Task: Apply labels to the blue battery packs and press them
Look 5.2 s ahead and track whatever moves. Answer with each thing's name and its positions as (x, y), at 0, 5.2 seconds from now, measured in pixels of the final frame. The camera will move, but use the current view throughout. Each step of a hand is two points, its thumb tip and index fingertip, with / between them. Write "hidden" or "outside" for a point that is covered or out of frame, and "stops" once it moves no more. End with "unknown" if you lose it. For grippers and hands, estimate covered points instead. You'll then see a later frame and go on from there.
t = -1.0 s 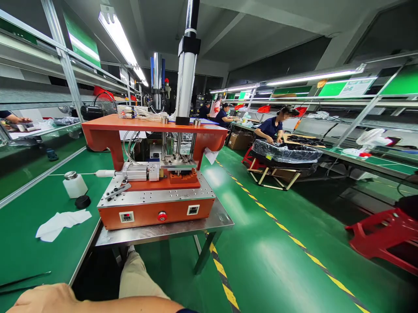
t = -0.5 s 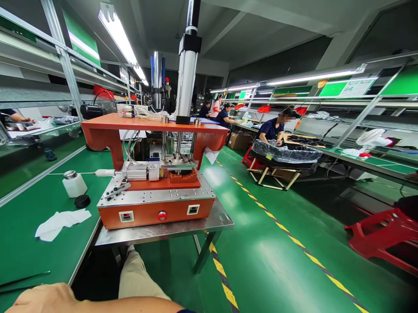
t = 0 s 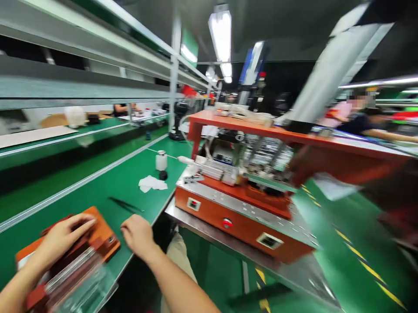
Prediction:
right hand: (121, 231)/(121, 231) (137, 251)/(137, 249)

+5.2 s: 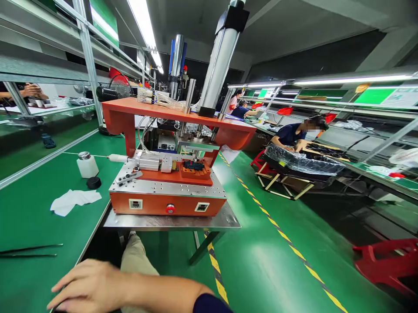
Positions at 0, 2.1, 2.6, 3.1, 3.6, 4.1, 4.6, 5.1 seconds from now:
right hand: (55, 306)/(57, 302) outside unknown

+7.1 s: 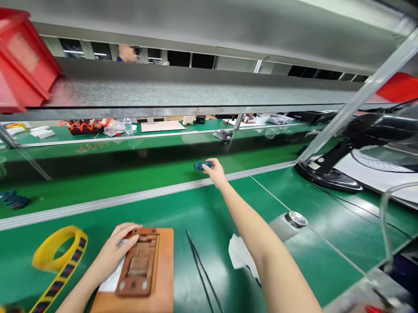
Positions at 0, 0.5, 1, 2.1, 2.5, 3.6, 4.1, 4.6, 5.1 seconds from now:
blue battery pack: (202, 165) (118, 259) (113, 278) (135, 273) stops
black tweezers: (202, 271) (202, 271) (202, 271) (198, 264) (197, 258) (79, 249) (144, 241) (169, 246) (193, 252)
yellow label roll: (56, 265) (56, 265) (56, 265) (56, 265) outside outside outside stops
small dark label: hidden hidden hidden hidden hidden outside (83, 282) (123, 293) (155, 269)
left hand: (134, 234)/(140, 228) (99, 243)/(120, 239) (98, 266)/(116, 255) (96, 280)/(109, 287) (87, 234)/(87, 230) (14, 301)/(22, 291) (86, 241)/(79, 249) outside outside/(115, 285)
right hand: (202, 164)/(206, 161) (112, 284)/(117, 254) outside/(114, 244) (196, 282)/(204, 266) (203, 279)/(203, 271) (26, 283)/(51, 264) (107, 265)/(124, 253) (143, 266)/(151, 260) (174, 260)/(180, 255)

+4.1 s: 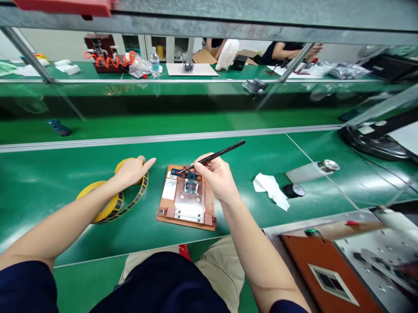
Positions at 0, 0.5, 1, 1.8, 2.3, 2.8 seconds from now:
black tweezers: (213, 156) (227, 164) (243, 171) (259, 164) (265, 165) (267, 164)
clear hinged jig lid: (189, 198) (189, 198) (191, 200) (193, 245) (189, 242) (189, 242)
small dark label: (176, 172) (195, 185) (212, 178) (226, 163) stops
left hand: (155, 159)/(146, 166) (181, 208)/(184, 200) (184, 196)/(186, 182) (187, 248)/(212, 248) (193, 190)/(191, 180) (198, 181)/(190, 166)
right hand: (195, 164)/(198, 162) (210, 172)/(211, 172) (230, 173)/(230, 173) (243, 161)/(239, 163) stops

